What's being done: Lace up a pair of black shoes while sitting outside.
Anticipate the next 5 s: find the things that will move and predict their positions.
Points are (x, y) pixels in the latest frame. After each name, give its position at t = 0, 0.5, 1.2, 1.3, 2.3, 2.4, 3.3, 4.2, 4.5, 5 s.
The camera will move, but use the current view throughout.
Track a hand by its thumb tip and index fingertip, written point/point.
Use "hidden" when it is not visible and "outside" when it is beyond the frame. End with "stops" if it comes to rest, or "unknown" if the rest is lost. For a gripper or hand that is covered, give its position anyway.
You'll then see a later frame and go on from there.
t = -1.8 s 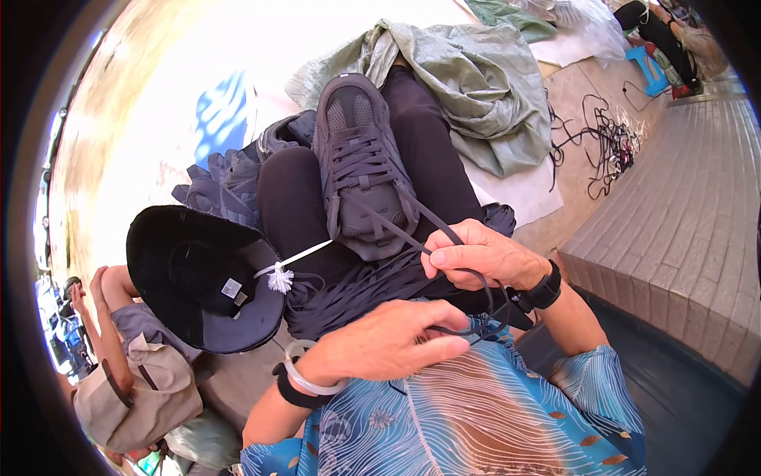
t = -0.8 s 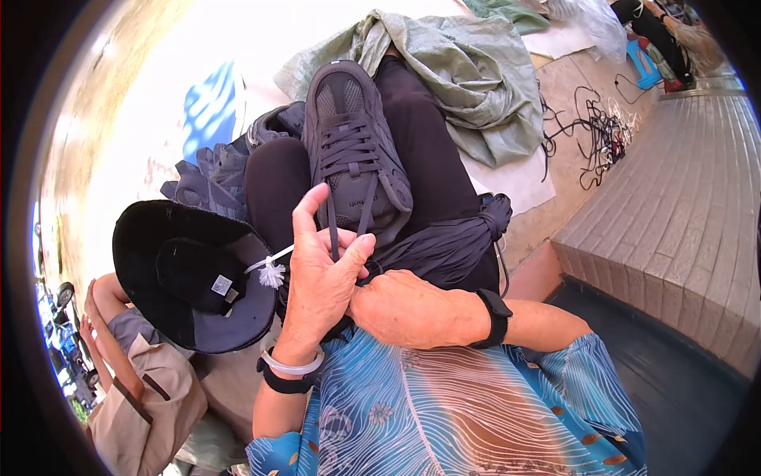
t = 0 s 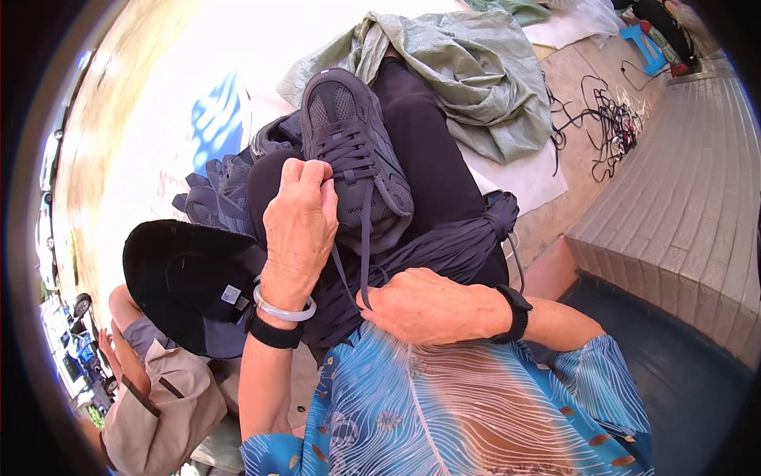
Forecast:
black flat shoelace: (354, 181) (353, 179) (350, 180) (349, 181) (347, 168) (347, 169) (347, 172) (346, 172) (348, 170) (348, 166)
left hand: (327, 181)/(325, 173) (320, 182)/(317, 180) (372, 262)/(367, 251) (368, 256)/(367, 253) (332, 189)/(328, 180) (333, 188)/(333, 179) (335, 199)/(327, 198) (338, 202)/(326, 205) (338, 187)/(333, 181) (333, 192)/(331, 183)
right hand: (372, 316)/(384, 306) (368, 322)/(376, 307) (369, 325)/(377, 314) (374, 329)/(385, 313) (372, 176)/(375, 169) (374, 181)/(377, 174) (387, 181)/(383, 175) (376, 170)/(377, 160) (371, 179)/(368, 171) (383, 169)/(379, 161)

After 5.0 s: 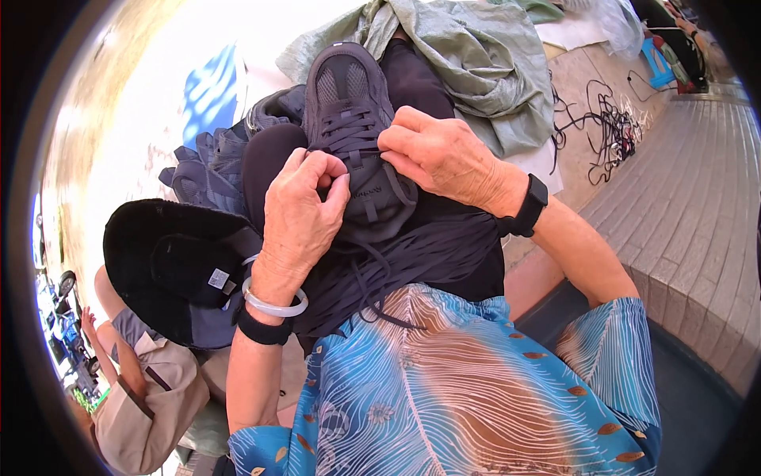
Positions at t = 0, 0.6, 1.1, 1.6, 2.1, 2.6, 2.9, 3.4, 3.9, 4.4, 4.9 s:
left hand: (337, 176)/(335, 166) (338, 173)/(332, 169) (331, 160)/(327, 150) (327, 158)/(331, 150) (328, 167)/(331, 157) (332, 170)/(334, 160) (331, 174)/(337, 160) (331, 179)/(340, 161) (340, 222)/(332, 221) (380, 275)/(366, 280) (334, 173)/(328, 161)
right hand: (393, 156)/(390, 147) (387, 166)/(386, 156) (374, 163)/(373, 153) (374, 166)/(374, 158) (382, 162)/(376, 157) (383, 168)/(376, 162) (385, 164)/(378, 159) (406, 152)/(392, 147) (396, 179)/(399, 159) (394, 189)/(391, 162) (373, 191)/(369, 174)

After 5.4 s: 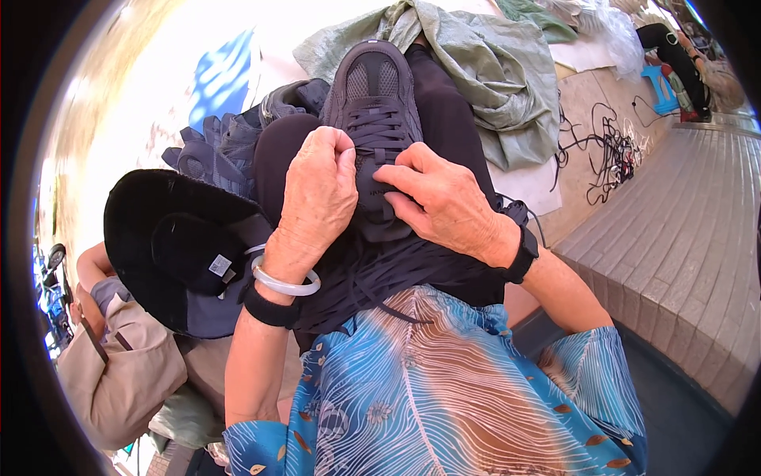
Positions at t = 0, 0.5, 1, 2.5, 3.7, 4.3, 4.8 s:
left hand: (347, 147)/(343, 145) (349, 149)/(344, 147) (350, 161)/(357, 148) (361, 166)/(362, 153) (362, 153)/(363, 143) (351, 189)/(369, 164) (351, 190)/(364, 166)
right hand: (392, 195)/(385, 176) (379, 187)/(376, 169) (406, 159)/(405, 149) (406, 169)/(404, 160) (394, 149)/(393, 141) (418, 162)/(415, 149) (412, 155)/(420, 149)

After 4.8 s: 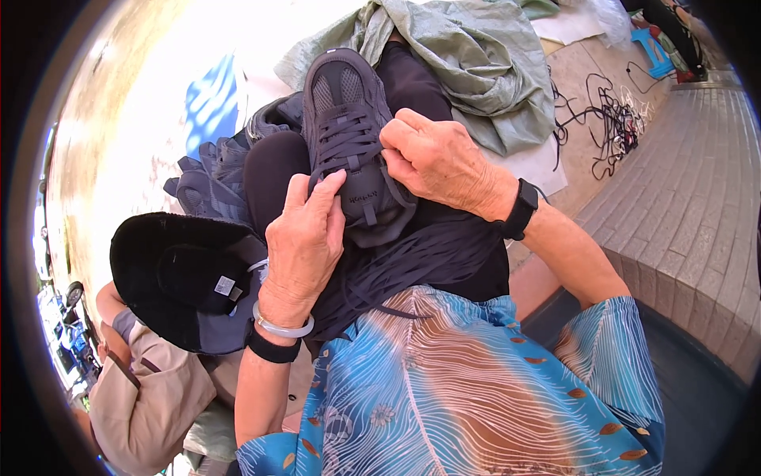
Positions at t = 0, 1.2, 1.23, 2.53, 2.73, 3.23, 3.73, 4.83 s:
black flat shoelace: (353, 156) (357, 170) (355, 170) (351, 171) (353, 171) (352, 170) (351, 171) (342, 181)
left hand: (334, 200)/(341, 175) (387, 280)/(368, 291) (397, 280)/(377, 291) (346, 275)/(366, 284) (344, 233)/(363, 213) (335, 211)/(359, 199) (339, 229)/(339, 215) (97, 373)/(105, 380)
right hand: (388, 156)/(395, 149) (407, 176)/(394, 158) (407, 175)/(395, 156) (371, 243)/(367, 264) (345, 280)/(350, 291) (353, 299)/(375, 295) (376, 254)/(354, 222) (600, 103)/(580, 118)

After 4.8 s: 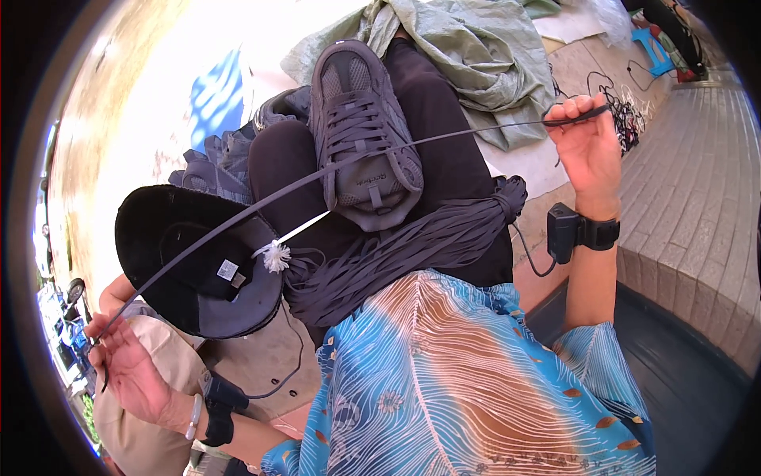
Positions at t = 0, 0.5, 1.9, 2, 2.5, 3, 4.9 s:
left hand: (95, 360)/(103, 367) (156, 260)/(181, 240) (307, 169)/(303, 172) (308, 168)/(305, 172) (313, 155)/(314, 160) (320, 161)/(322, 164) (324, 182)/(318, 160)
right hand: (602, 96)/(582, 110) (598, 81)/(567, 89) (422, 160)/(422, 157) (423, 160)/(423, 158) (410, 145)/(415, 142) (411, 145)/(421, 148) (411, 158)/(412, 149)

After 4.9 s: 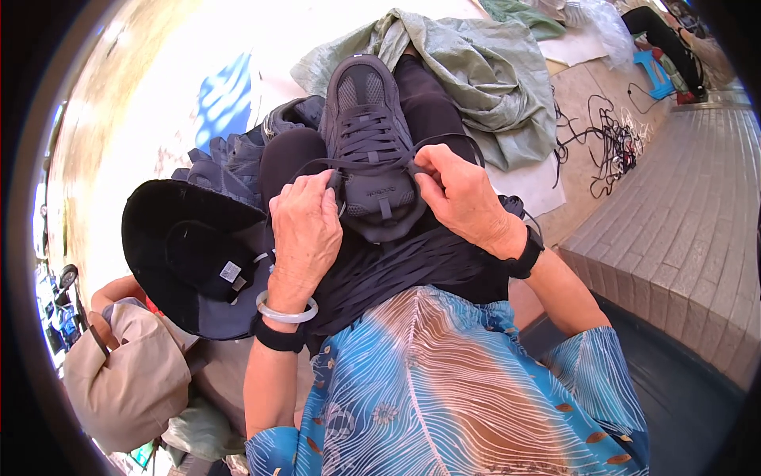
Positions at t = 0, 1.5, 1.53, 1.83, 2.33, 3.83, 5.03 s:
black flat shoelace: (372, 162) (356, 157) (359, 159) (358, 165) (374, 166) stops
left hand: (332, 194)/(327, 172) (360, 187)/(351, 172) (360, 187)/(351, 173) (325, 203)/(314, 198) (347, 211)/(358, 243) (397, 226)/(416, 270) (238, 199)/(256, 233)
right hand: (419, 176)/(421, 167) (369, 175)/(376, 175) (369, 174)/(377, 176) (372, 214)/(378, 220) (382, 340)/(384, 335) (418, 251)/(404, 206) (478, 164)/(460, 189)

